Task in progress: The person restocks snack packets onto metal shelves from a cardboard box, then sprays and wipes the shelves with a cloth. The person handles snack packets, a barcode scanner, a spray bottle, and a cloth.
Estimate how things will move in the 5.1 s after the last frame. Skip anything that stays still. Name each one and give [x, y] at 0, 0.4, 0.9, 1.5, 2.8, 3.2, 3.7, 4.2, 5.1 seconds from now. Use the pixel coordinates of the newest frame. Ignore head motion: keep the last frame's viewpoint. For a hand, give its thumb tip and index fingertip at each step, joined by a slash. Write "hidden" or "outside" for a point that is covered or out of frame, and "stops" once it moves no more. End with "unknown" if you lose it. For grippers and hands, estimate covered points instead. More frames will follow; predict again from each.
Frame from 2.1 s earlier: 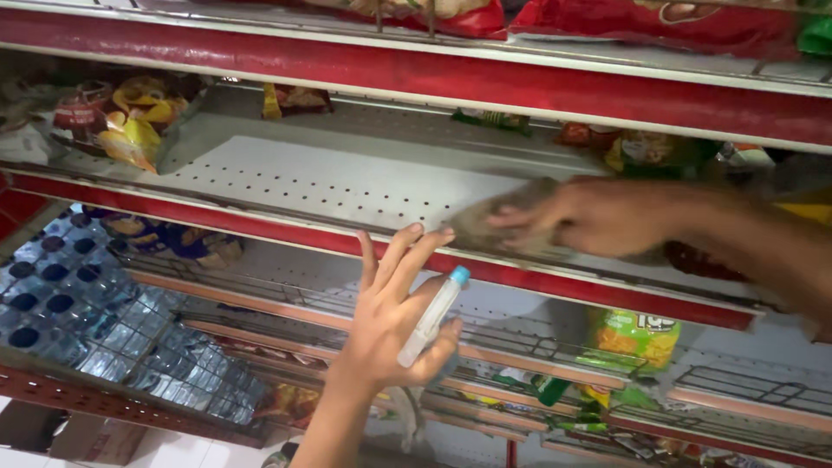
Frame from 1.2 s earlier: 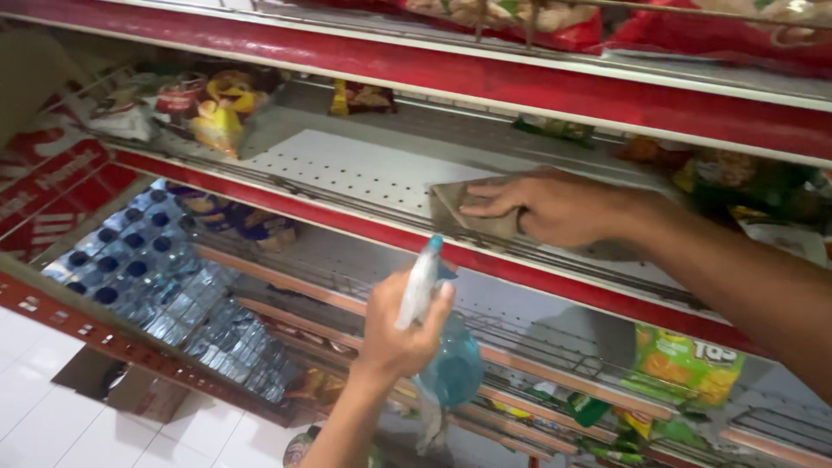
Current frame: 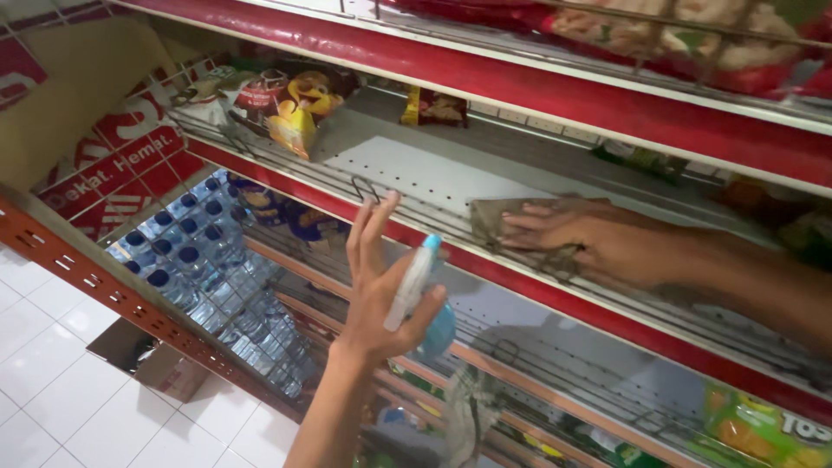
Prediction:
grey-brown cloth: [520, 234] [392, 176] [465, 212] [336, 144] [442, 192] [358, 153] [560, 214] [521, 231] [669, 290]
blue spray bottle: [426, 306] [413, 294] [388, 292] [349, 262] [376, 274] [389, 280] [461, 326] [516, 365] [639, 427]
left hand: [442, 289]/[438, 255] [437, 278]/[434, 245] [409, 279]/[407, 240] [372, 255]/[371, 217] [396, 267]/[396, 231] [412, 276]/[411, 236] [485, 330]/[489, 293] [548, 365]/[549, 323] [680, 434]/[678, 384]
right hand: [566, 259]/[499, 243] [424, 197]/[380, 192] [525, 227]/[448, 226] [354, 170]/[322, 172] [483, 217]/[416, 220] [392, 168]/[348, 156] [604, 244]/[539, 210] [563, 257]/[513, 250] [768, 330]/[683, 315]

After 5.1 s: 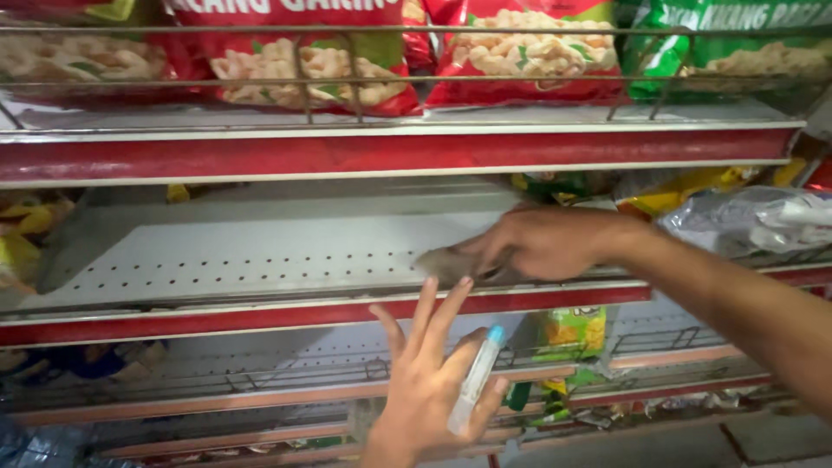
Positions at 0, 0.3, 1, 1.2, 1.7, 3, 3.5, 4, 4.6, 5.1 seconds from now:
grey-brown cloth: [458, 264] [483, 246] [620, 307] [649, 319] [652, 344] [581, 313] [529, 322] [458, 326] [378, 332] [383, 327]
blue spray bottle: [476, 387] [491, 390] [534, 424] [565, 416] [553, 408] [541, 406] [445, 415] [400, 429] [323, 422] [325, 424]
left hand: [501, 375]/[487, 336] [517, 380]/[506, 339] [540, 388]/[536, 362] [577, 375]/[570, 350] [563, 365]/[550, 355] [544, 376]/[533, 349] [438, 373]/[435, 363] [404, 391]/[398, 376] [301, 394]/[300, 365] [311, 396]/[304, 362]
right hand: [523, 264]/[475, 278] [523, 249]/[478, 241] [610, 357]/[587, 324] [653, 365]/[639, 329] [637, 350]/[651, 326] [560, 354]/[557, 311] [492, 360]/[494, 314] [441, 353]/[431, 320] [358, 378]/[335, 327] [367, 372]/[346, 328]

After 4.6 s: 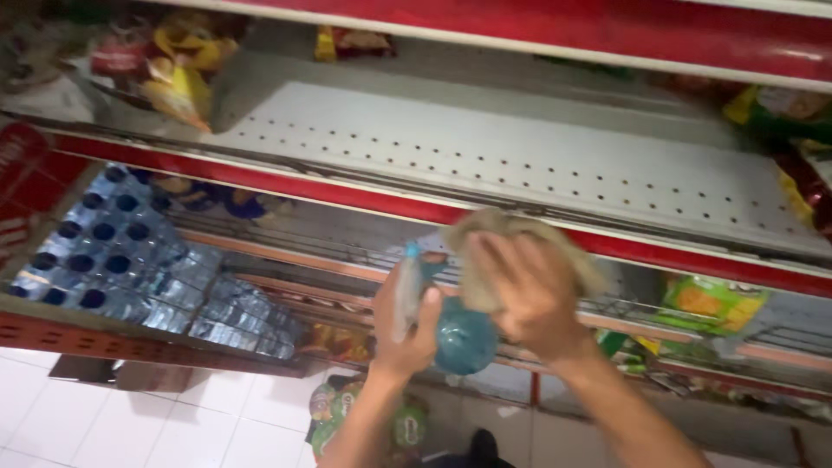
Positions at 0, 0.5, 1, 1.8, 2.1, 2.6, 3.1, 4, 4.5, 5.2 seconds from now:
grey-brown cloth: [520, 254] [530, 251] [349, 217] [441, 234] [335, 217] [206, 189] [139, 174] [329, 213] [480, 207] [671, 241]
blue spray bottle: [449, 322] [447, 323] [328, 314] [339, 298] [282, 296] [170, 273] [114, 263] [218, 294] [350, 297] [539, 319]
left hand: [434, 292]/[433, 264] [439, 295]/[436, 261] [309, 284]/[302, 255] [332, 259]/[332, 240] [279, 260]/[273, 238] [165, 244]/[157, 219] [98, 229]/[109, 198] [217, 273]/[233, 238] [354, 290]/[375, 243] [567, 325]/[577, 269]
right hand: [486, 291]/[477, 237] [497, 289]/[492, 242] [336, 252]/[305, 206] [424, 272]/[400, 230] [310, 257]/[287, 207] [222, 241]/[173, 193] [148, 209]/[107, 165] [323, 233]/[298, 212] [436, 259]/[444, 207] [633, 254]/[647, 226]

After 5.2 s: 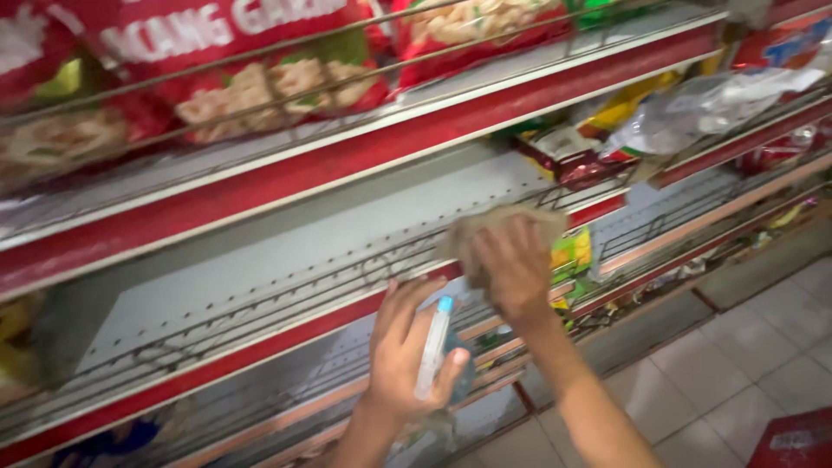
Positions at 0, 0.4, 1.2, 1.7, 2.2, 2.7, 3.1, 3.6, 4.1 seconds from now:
grey-brown cloth: [501, 237] [537, 230] [600, 201] [610, 203] [454, 247] [189, 353] outside outside [235, 321]
blue spray bottle: [445, 358] [498, 312] [514, 300] [514, 301] [402, 376] outside outside outside outside
left hand: [465, 349]/[446, 302] [521, 305]/[496, 267] [535, 291]/[505, 266] [536, 290]/[503, 265] [410, 364]/[394, 325] outside/[133, 433] outside outside outside/[247, 399]
right hand: [486, 260]/[481, 236] [517, 253]/[513, 231] [579, 219]/[614, 186] [587, 209]/[621, 183] [432, 310]/[447, 245] [177, 418]/[164, 365] outside outside [247, 406]/[194, 362]

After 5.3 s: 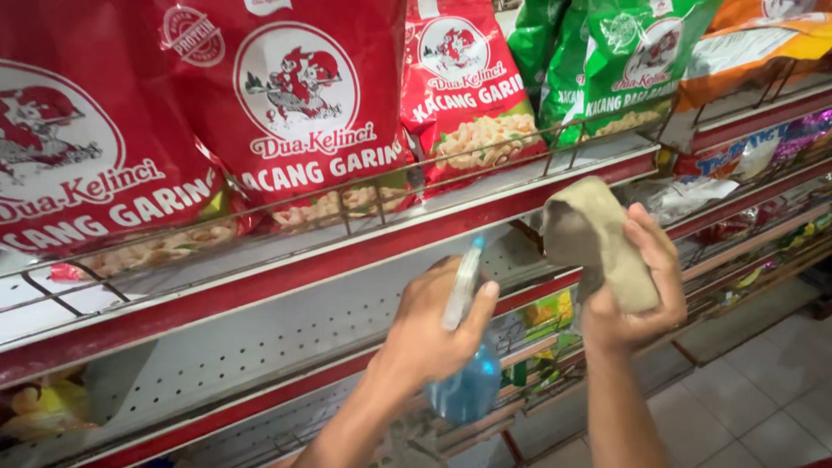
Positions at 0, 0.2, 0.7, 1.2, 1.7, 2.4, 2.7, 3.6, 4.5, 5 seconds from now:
grey-brown cloth: [601, 241] [485, 238] [586, 196] [551, 219] [610, 190] [371, 269] [380, 276] outside outside [111, 291]
blue spray bottle: [464, 351] [432, 354] [461, 337] [498, 316] [539, 298] [360, 391] [349, 400] outside outside outside
left hand: [493, 291]/[484, 289] [447, 318]/[438, 294] [485, 321]/[464, 276] [524, 307]/[502, 260] [563, 291]/[546, 246] [370, 379]/[343, 332] [365, 390]/[341, 351] outside outside [190, 444]/[179, 394]
right hand: [616, 254]/[629, 223] [479, 259]/[487, 226] [561, 199]/[573, 184] [526, 230]/[540, 203] [583, 212]/[604, 179] [354, 324]/[337, 280] [370, 309]/[353, 272] outside outside [160, 349]/[160, 339]

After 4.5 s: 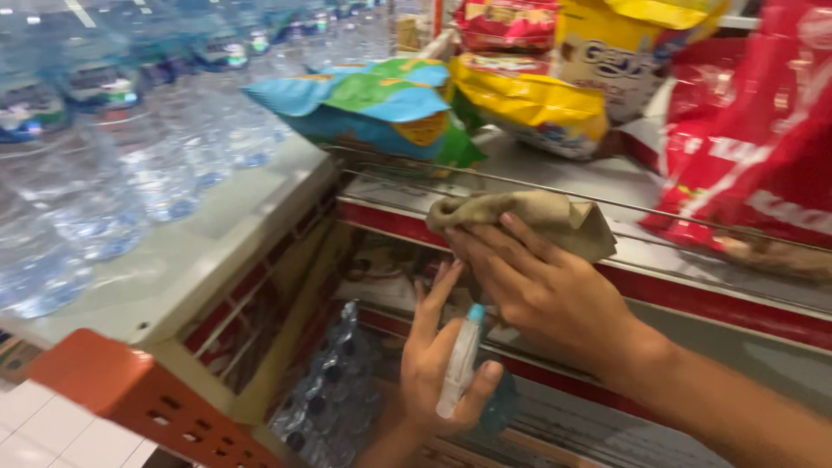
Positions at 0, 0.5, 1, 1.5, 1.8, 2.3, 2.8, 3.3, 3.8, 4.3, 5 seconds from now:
grey-brown cloth: [526, 224] [710, 262] outside outside outside outside outside outside outside outside outside
blue spray bottle: [477, 380] [707, 449] outside outside outside outside outside outside outside outside outside
left hand: [496, 362]/[484, 320] [747, 438]/[713, 378] outside outside outside outside outside outside outside outside outside
right hand: [496, 284]/[464, 235] [730, 334]/[713, 321] outside outside outside outside outside outside outside outside outside

